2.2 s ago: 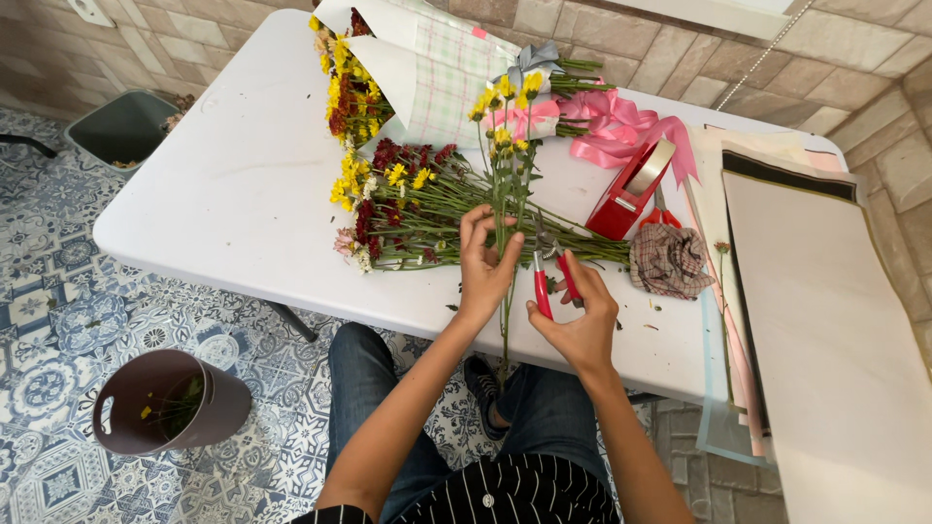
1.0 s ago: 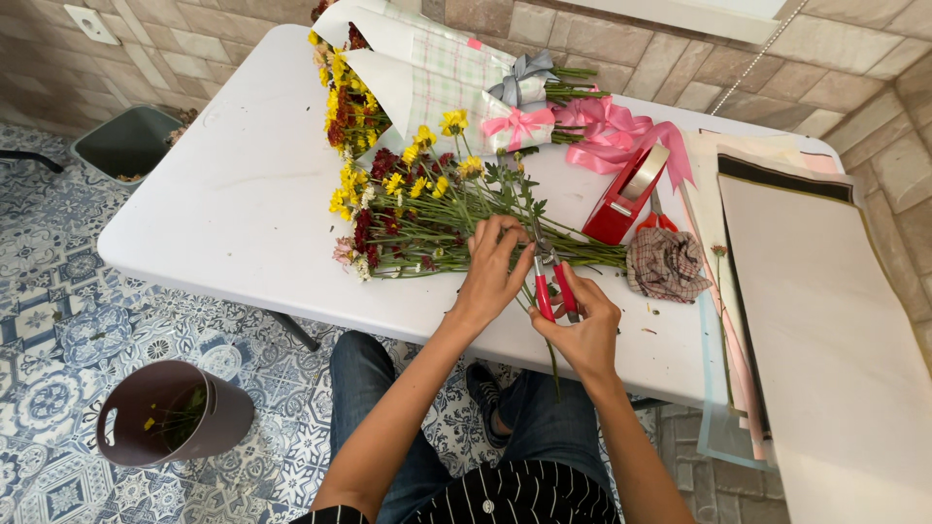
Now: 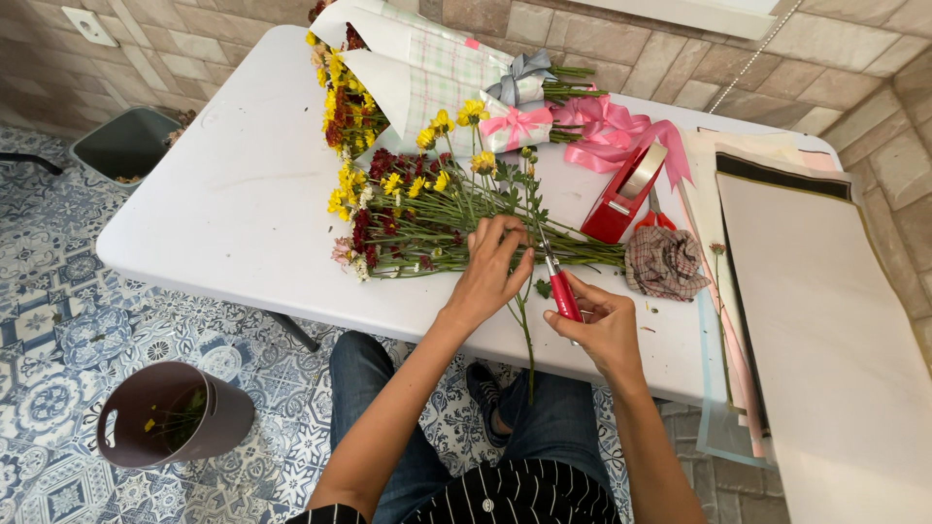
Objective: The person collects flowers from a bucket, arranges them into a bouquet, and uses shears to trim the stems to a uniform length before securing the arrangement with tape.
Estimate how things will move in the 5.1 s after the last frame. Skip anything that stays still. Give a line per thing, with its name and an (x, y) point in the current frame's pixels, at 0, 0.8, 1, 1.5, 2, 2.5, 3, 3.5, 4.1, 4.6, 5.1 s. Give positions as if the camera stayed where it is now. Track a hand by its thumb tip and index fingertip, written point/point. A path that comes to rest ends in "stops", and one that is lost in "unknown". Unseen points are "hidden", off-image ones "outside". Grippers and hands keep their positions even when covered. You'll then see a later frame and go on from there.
red-handled pruning shears: (555, 274) (603, 249) (667, 258) (660, 261) (666, 267) (666, 267) (666, 267) (666, 267) (666, 267) (657, 281) (703, 315)
left hand: (532, 249)/(526, 253) (523, 244)/(522, 251) (520, 242)/(520, 246) (531, 245)/(530, 248) (532, 228)/(535, 227) (475, 254)/(476, 246) (485, 281)/(473, 270) (492, 274)/(475, 261) (544, 261)/(562, 218) (538, 278)/(538, 230) (526, 274)/(529, 236)
right hand: (544, 321)/(567, 272) (575, 294)/(628, 252) (632, 284)/(692, 262) (624, 282)/(683, 261) (556, 294)/(550, 281) (526, 232)/(519, 212) (514, 286)/(528, 210) (527, 273)/(525, 214) (525, 273)/(533, 222) (618, 297)/(674, 262) (670, 330)/(708, 313)

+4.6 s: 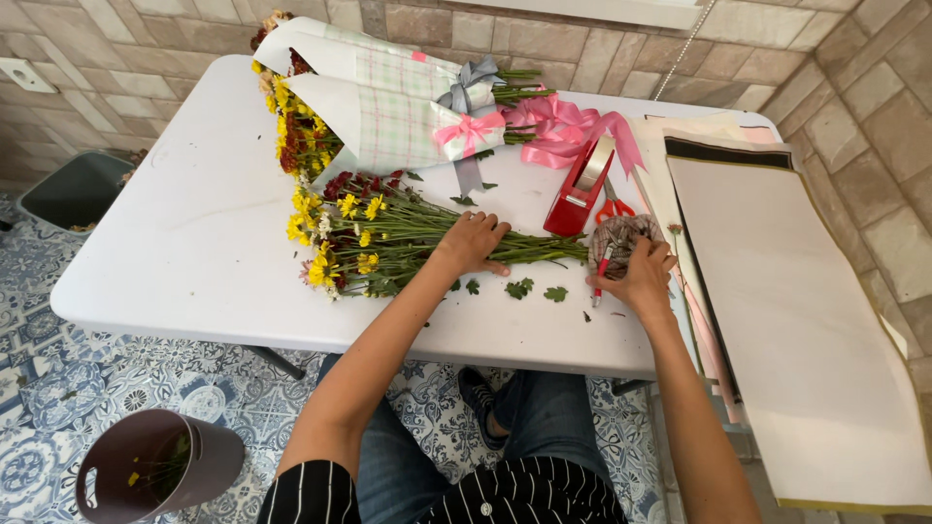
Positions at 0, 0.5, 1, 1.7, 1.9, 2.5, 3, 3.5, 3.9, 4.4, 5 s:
red-handled pruning shears: (617, 262) (662, 289) (643, 285) (622, 275) stops
bunch of loose yellow and maroon flowers: (408, 236) (403, 239) (386, 230) (380, 230) (378, 230) (383, 229) (393, 227) (417, 233) (420, 229) (429, 222) (431, 225)
small yellow flower sprig: hidden hidden hidden (599, 253) (605, 245) (626, 257) (687, 243) (672, 239) stops
left hand: (509, 274)/(504, 227) (498, 271)/(497, 234) (476, 254)/(487, 214) (471, 252)/(490, 213) (471, 248)/(493, 206) (475, 252)/(493, 208) (482, 260)/(507, 219) (511, 269)/(524, 238) (487, 261)/(522, 204) (497, 250)/(513, 228) (501, 252)/(520, 230)
right hand: (587, 282)/(635, 242) (639, 308)/(672, 287) (607, 301)/(638, 282) (613, 246)/(612, 243) (624, 246)/(627, 237) (607, 261)/(611, 241) (673, 229)/(682, 222) (537, 271)/(536, 219) (544, 259)/(548, 248) (547, 257)/(556, 250) (553, 225)/(575, 199)

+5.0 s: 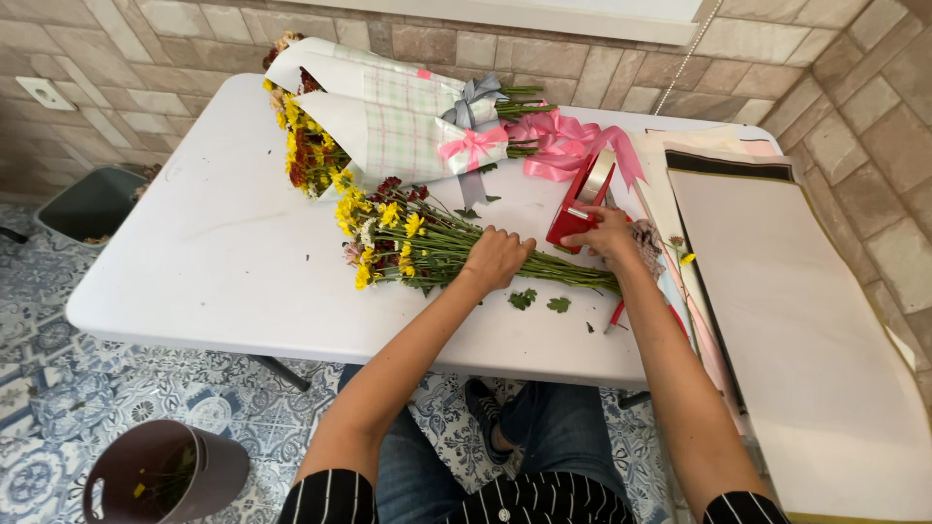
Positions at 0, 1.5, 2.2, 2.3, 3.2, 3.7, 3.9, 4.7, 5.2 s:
bunch of loose yellow and maroon flowers: (437, 240) (442, 234) (446, 233) (447, 232) (445, 233) (446, 234) (444, 232) (440, 223) (441, 217)
red tape dispenser: (581, 201) (560, 192) stops
left hand: (506, 267)/(525, 244) (514, 262)/(537, 225) (518, 248)/(554, 223) (518, 246)/(555, 222) (519, 247)/(556, 223) (521, 249)/(556, 224) (521, 252)/(554, 227) (510, 252)/(549, 225) (514, 256)/(552, 228)
right hand: (557, 240)/(580, 214) (564, 199)/(564, 206) (567, 205)/(566, 209) (566, 206)/(565, 211) (562, 281)/(556, 287) (550, 298)/(543, 306) (538, 295)/(534, 304) (551, 252)/(555, 242) (541, 290)/(542, 297)

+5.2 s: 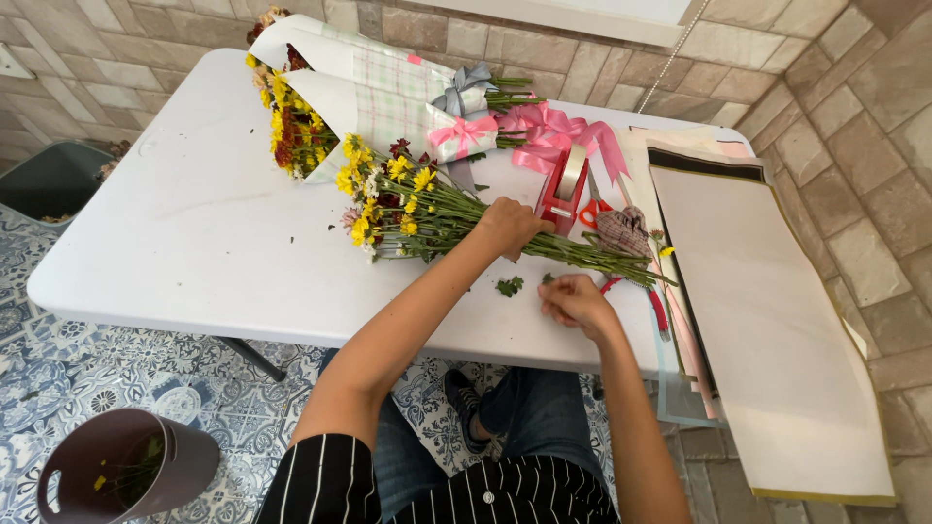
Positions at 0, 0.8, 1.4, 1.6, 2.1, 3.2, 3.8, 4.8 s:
left hand: (513, 254)/(552, 227) (505, 239)/(544, 224) (513, 227)/(533, 222) (513, 226)/(535, 221) (515, 221)/(540, 216) (503, 235)/(527, 226) (498, 238)/(535, 230) (510, 232)/(531, 234)
right hand: (542, 289)/(542, 296) (540, 260)/(541, 237) (555, 228)/(551, 246) (551, 227)/(550, 249) (585, 218)/(594, 217) (564, 269)/(547, 225) (556, 276)/(553, 243) (553, 242)/(554, 230)

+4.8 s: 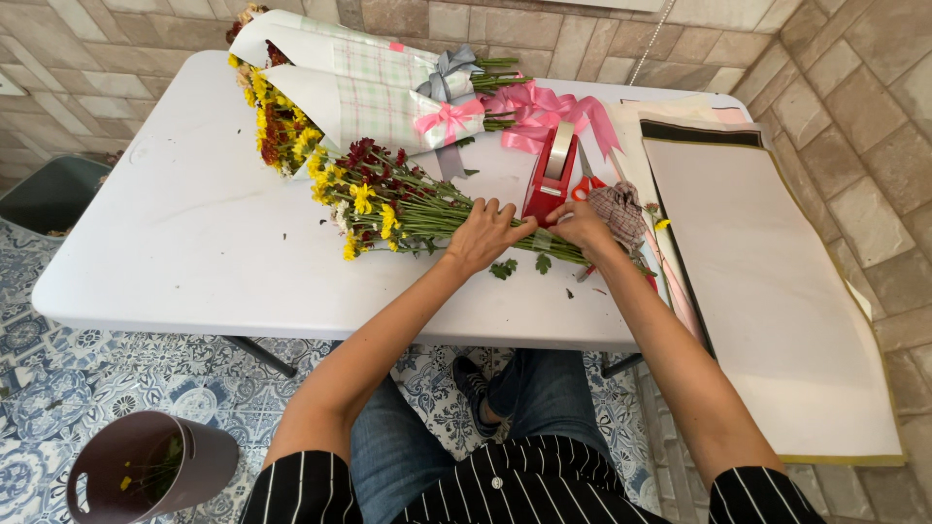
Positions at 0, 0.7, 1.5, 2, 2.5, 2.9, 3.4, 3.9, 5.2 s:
bunch of loose yellow and maroon flowers: (419, 208) (413, 217) (407, 219) (398, 233) (385, 237) (385, 240) (385, 236) (383, 236) (371, 233)
left hand: (501, 223)/(522, 224) (495, 228)/(524, 217) (488, 232)/(510, 223) (480, 242)/(500, 233) (465, 245)/(492, 231) (460, 247)/(492, 233) (459, 247)/(493, 229) (458, 246)/(493, 226) (452, 232)/(487, 214)
right hand: (547, 229)/(548, 217) (528, 258)/(522, 219) (528, 248)/(525, 212) (508, 260)/(523, 242) (493, 259)/(508, 242) (603, 216)/(610, 209) (662, 186)/(656, 188) (585, 220)/(581, 222) (588, 298)/(617, 268)

